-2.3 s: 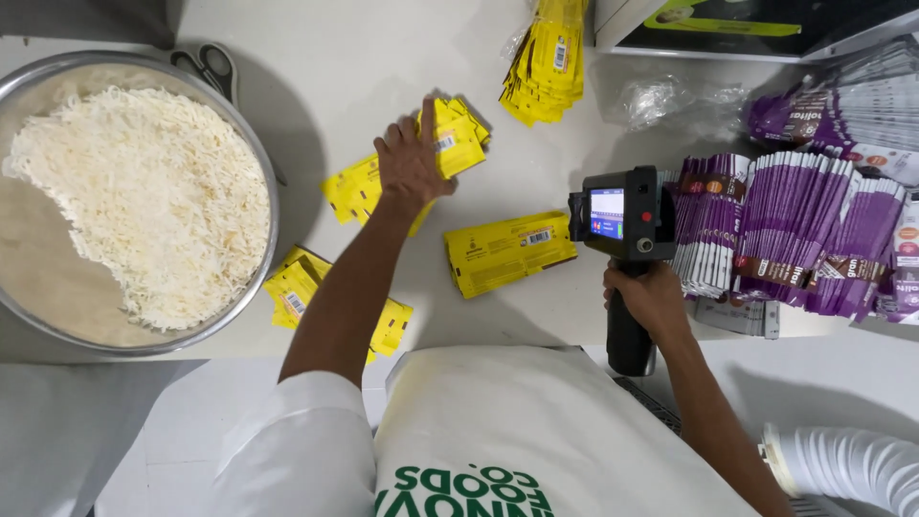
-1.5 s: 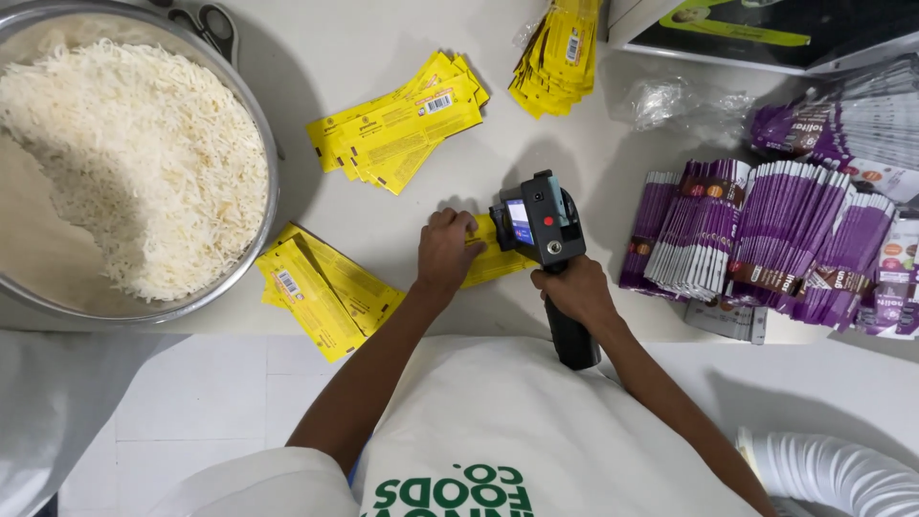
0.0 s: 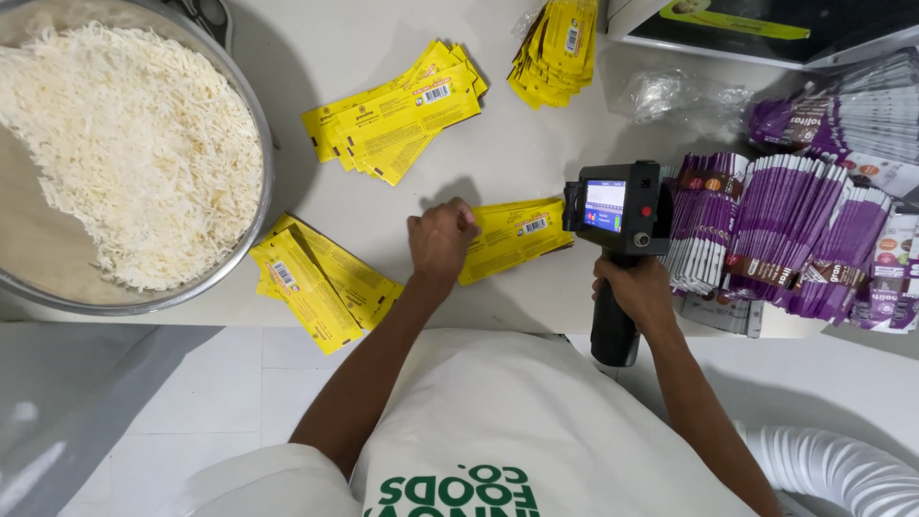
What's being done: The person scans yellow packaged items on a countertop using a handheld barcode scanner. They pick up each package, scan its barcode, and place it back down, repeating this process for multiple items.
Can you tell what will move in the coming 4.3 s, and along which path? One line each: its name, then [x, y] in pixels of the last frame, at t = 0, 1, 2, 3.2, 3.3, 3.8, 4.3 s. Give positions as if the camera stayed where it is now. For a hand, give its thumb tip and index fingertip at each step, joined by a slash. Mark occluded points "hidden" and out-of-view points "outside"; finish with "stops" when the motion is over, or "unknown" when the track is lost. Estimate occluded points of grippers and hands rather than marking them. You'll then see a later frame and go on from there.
black handheld scanner: [622, 223] [549, 228] [544, 230] [605, 217] [579, 219] [594, 210] [555, 221]
yellow packet: [505, 237] [439, 166] [439, 166] [439, 166] hidden hidden hidden
yellow packet: hidden [493, 241] [493, 241] [467, 181] [437, 169] stops
left hand: [474, 231]/[468, 225] [479, 244]/[470, 227] [481, 246]/[474, 234] [437, 201]/[427, 180] [468, 216]/[459, 200] [475, 237]/[473, 219] [475, 233]/[470, 218]
right hand: [581, 265]/[603, 264] [534, 273]/[550, 275] [536, 277]/[548, 280] [580, 263]/[585, 276] [556, 267]/[565, 280] [574, 255]/[581, 268] [538, 265]/[552, 273]

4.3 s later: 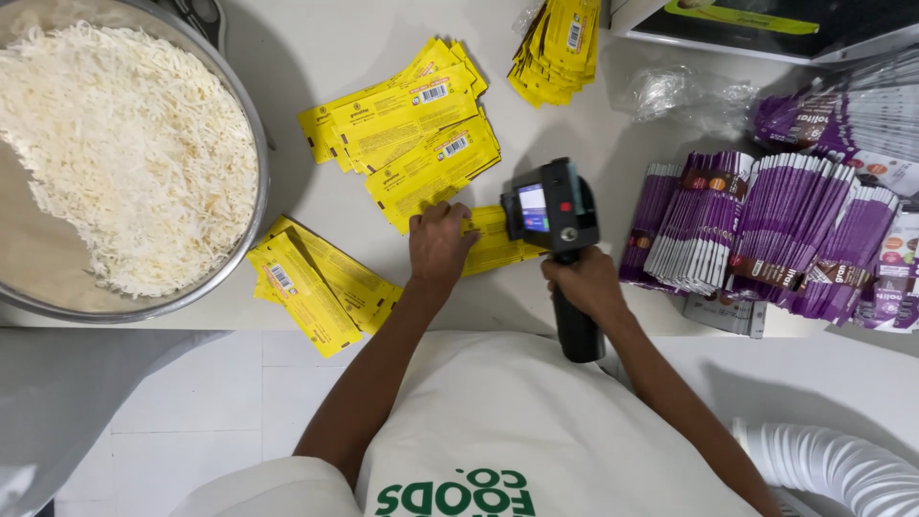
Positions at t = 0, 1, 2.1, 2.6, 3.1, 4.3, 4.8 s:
black handheld scanner: [554, 223] [545, 227] [606, 208] [603, 216] [567, 219] [588, 213] [546, 227]
yellow packet: hidden hidden [507, 233] [454, 171] [435, 168] hidden hidden
left hand: [473, 234]/[467, 219] [474, 240]/[468, 228] [477, 234]/[474, 220] [436, 195]/[426, 176] [471, 243]/[467, 231] stops
right hand: [537, 268]/[551, 276] [533, 270]/[544, 281] [581, 254]/[590, 269] [576, 258]/[588, 270] [551, 265]/[563, 271] [561, 261]/[573, 273] [530, 274]/[547, 279]

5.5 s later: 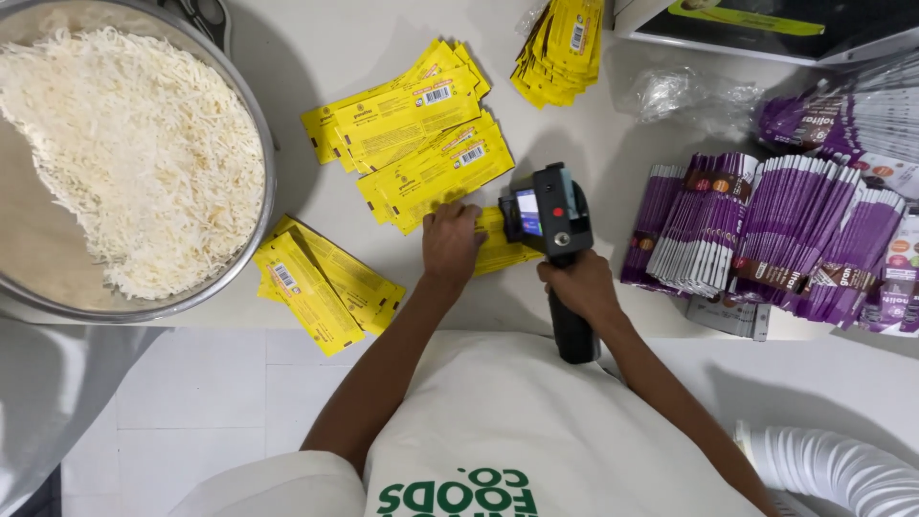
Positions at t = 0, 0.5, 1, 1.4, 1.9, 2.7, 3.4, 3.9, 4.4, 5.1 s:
black handheld scanner: [553, 225] [609, 215] [570, 220] [597, 223] [593, 220] [596, 219] [569, 221] [548, 227] [611, 215] [609, 209]
yellow packet: [497, 241] [479, 192] [441, 174] hidden hidden hidden hidden hidden hidden hidden
yellow packet: hidden [506, 239] [506, 239] [450, 173] [440, 169] [440, 169] hidden hidden hidden hidden
yellow packet: hidden hidden hidden [507, 238] [507, 238] [454, 192] [439, 171] hidden hidden hidden
yellow packet: hidden hidden hidden hidden hidden hidden hidden [497, 241] [478, 191] [438, 170]
left hand: [483, 235]/[479, 216] [442, 200]/[435, 188] [474, 236]/[469, 224] [447, 217]/[437, 202] [479, 241]/[472, 238] [444, 226]/[452, 217] [485, 244]/[479, 236] [480, 241]/[471, 223] [443, 209]/[435, 197] [477, 244]/[472, 235]
right hand: [539, 272]/[548, 283] [583, 257]/[592, 271] [555, 265]/[567, 274] [576, 267]/[584, 282] [574, 262]/[586, 279] [576, 264]/[582, 280] [558, 266]/[569, 275] [539, 273]/[549, 280] [590, 256]/[597, 272] [590, 257]/[598, 273]

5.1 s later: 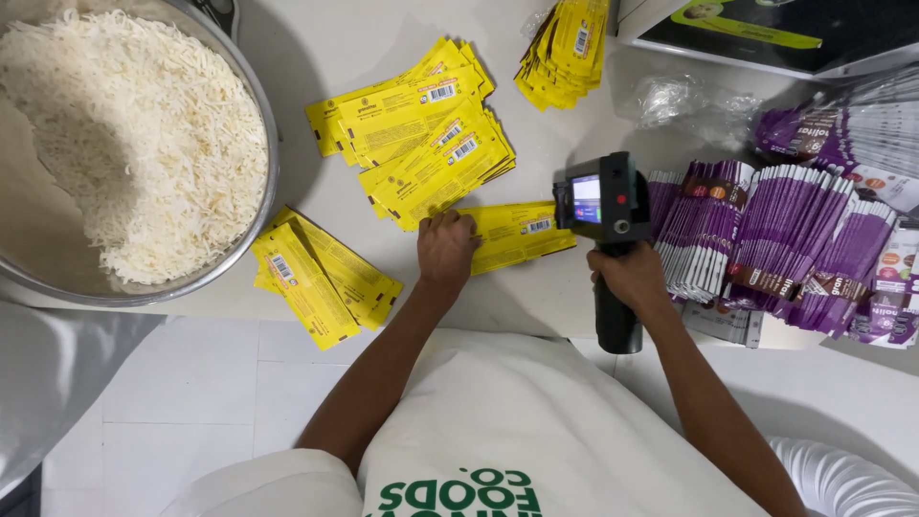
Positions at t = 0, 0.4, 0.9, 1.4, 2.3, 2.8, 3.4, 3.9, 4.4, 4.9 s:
black handheld scanner: [606, 211] [604, 216] [567, 218] [615, 215] [646, 213] [613, 219] [603, 215] [549, 226] [552, 220] [581, 221]
yellow packet: [510, 237] [466, 181] [431, 170] [431, 170] hidden hidden hidden hidden hidden hidden
yellow packet: hidden [505, 237] [505, 237] [480, 191] [450, 164] [450, 164] hidden hidden hidden hidden
yellow packet: hidden hidden hidden [510, 237] [510, 237] [467, 182] [434, 174] [434, 174] hidden hidden
yellow packet: hidden hidden hidden hidden hidden [509, 238] [509, 236] [468, 184] hidden hidden
yellow packet: hidden hidden hidden hidden hidden hidden hidden hidden [496, 237] [456, 169]
left hand: [474, 243]/[470, 234] [434, 205]/[425, 188] [475, 241]/[468, 231] [440, 206]/[433, 197] [475, 241]/[471, 233] [431, 201]/[426, 186] [477, 235]/[474, 228] [477, 236]/[473, 218] [477, 236]/[472, 223] [471, 219]/[462, 207]
right hand: [587, 258]/[594, 274] [578, 256]/[587, 272] [554, 266]/[565, 273] [583, 263]/[594, 274] [607, 263]/[616, 265] [584, 266]/[593, 275] [578, 258]/[587, 268] [533, 273]/[543, 280] [534, 265]/[547, 272] [558, 266]/[570, 277]

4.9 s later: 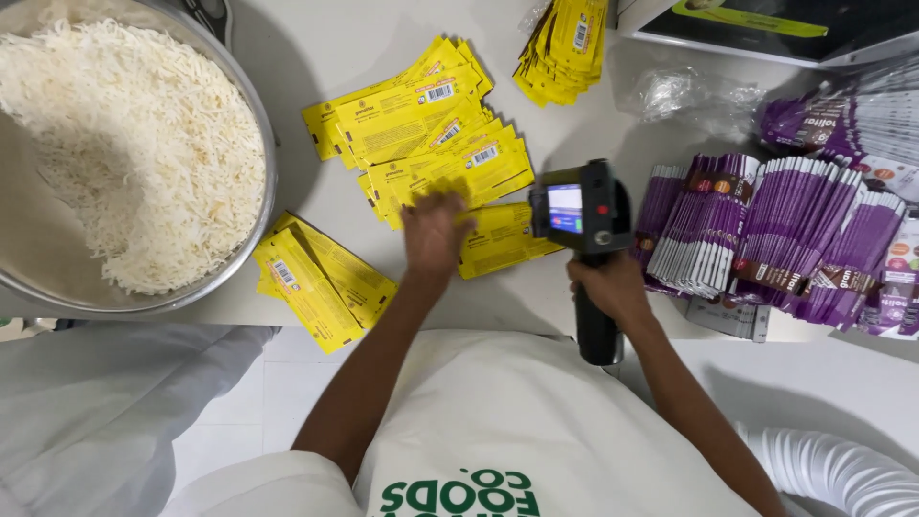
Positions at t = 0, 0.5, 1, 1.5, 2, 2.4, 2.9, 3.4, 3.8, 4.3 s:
black handheld scanner: [583, 221] [606, 219] [573, 219] [551, 226] [566, 218] [566, 222] [603, 217] [560, 219] [568, 220] [603, 217]
yellow packet: [505, 237] [498, 215] [448, 175] [448, 175] hidden hidden hidden hidden hidden hidden
yellow packet: hidden hidden hidden hidden [501, 236] [501, 236] [494, 193] [464, 169] hidden hidden
yellow packet: hidden hidden hidden hidden hidden hidden [506, 238] [506, 238] [458, 167] [457, 168]
yellow packet: hidden hidden hidden hidden hidden hidden hidden hidden [504, 238] [502, 216]
left hand: [472, 221]/[463, 209] [461, 219]/[456, 210] [481, 235]/[476, 230] [483, 235]/[476, 223] [481, 237]/[473, 223] [482, 235]/[472, 222] [457, 202]/[452, 196] [473, 231]/[470, 226] [471, 220]/[460, 206] [466, 219]/[461, 213]
right hand: [560, 268]/[572, 278] [578, 259]/[588, 272] [559, 264]/[567, 274] [535, 269]/[546, 281] [548, 262]/[561, 274] [545, 267]/[557, 279] [578, 259]/[584, 274] [546, 265]/[559, 274] [549, 266]/[560, 278] [581, 255]/[587, 275]

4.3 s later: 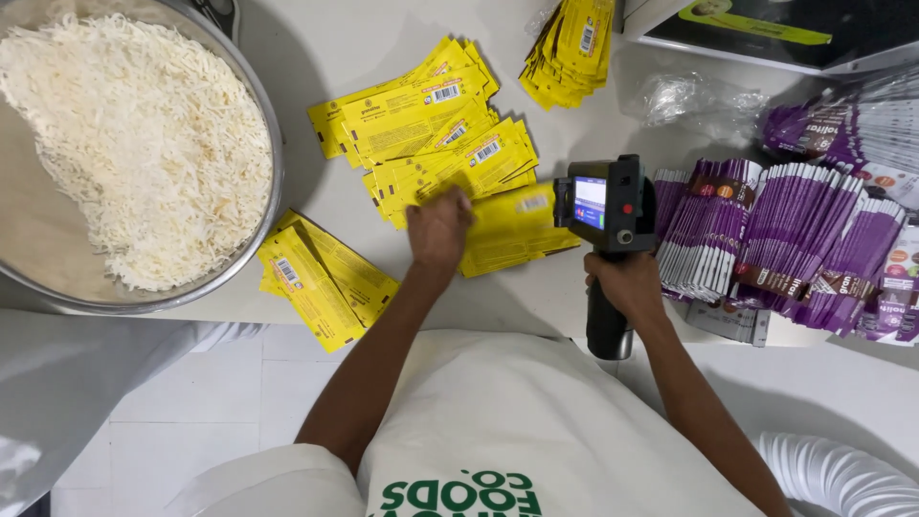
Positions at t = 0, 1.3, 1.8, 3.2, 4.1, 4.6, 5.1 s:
black handheld scanner: [607, 218] [547, 224] [634, 218] [570, 228] [549, 227] [579, 223] [591, 224]
yellow packet: [505, 217] [470, 177] hidden hidden hidden hidden hidden
yellow packet: hidden [496, 241] [470, 170] [412, 114] stops
yellow packet: hidden hidden hidden [502, 241] [502, 241] [487, 209] [466, 188]
left hand: [470, 219]/[465, 213] [482, 234]/[475, 224] [478, 198]/[460, 170] [484, 234]/[471, 218] [484, 238]/[475, 226] [466, 215]/[462, 204] [447, 193]/[446, 189]
right hand: [585, 257]/[590, 276] [532, 271]/[544, 276] [581, 266]/[607, 261] [555, 272]/[567, 285] [536, 272]/[549, 280] [559, 267]/[567, 280] [567, 264]/[574, 283]

